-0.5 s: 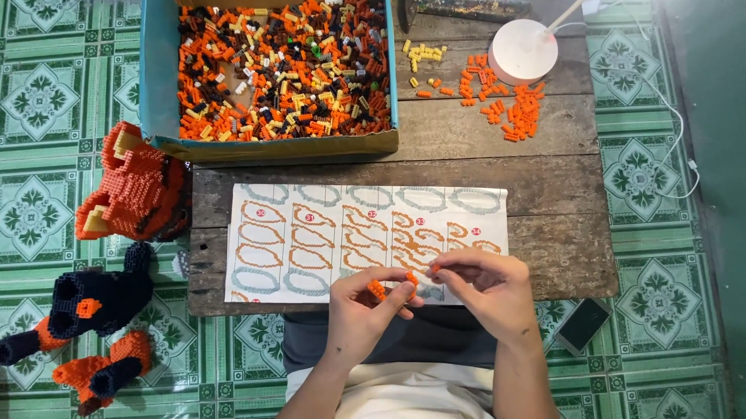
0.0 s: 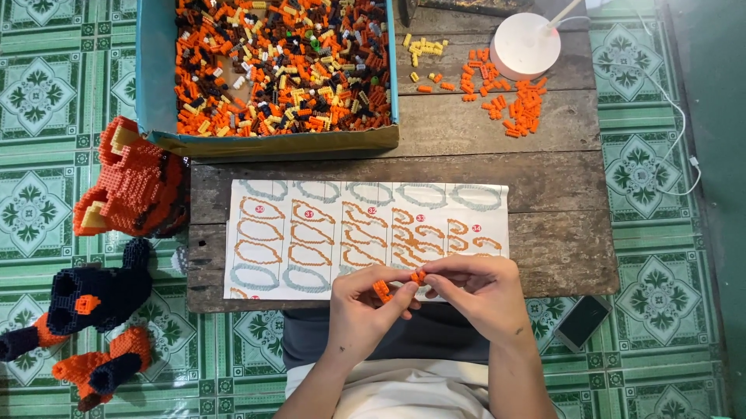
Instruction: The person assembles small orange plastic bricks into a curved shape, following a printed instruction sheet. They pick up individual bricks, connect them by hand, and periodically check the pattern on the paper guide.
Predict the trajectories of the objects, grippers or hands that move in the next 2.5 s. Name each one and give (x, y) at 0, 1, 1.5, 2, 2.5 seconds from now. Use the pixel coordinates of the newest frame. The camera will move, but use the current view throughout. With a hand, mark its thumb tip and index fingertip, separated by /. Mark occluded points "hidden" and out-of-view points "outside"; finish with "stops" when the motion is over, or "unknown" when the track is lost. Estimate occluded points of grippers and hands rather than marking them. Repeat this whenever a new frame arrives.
left hand: (415, 291)/(417, 277) (415, 291)/(416, 278) (415, 291)/(416, 280) (415, 292)/(417, 279) (420, 296)/(417, 260)

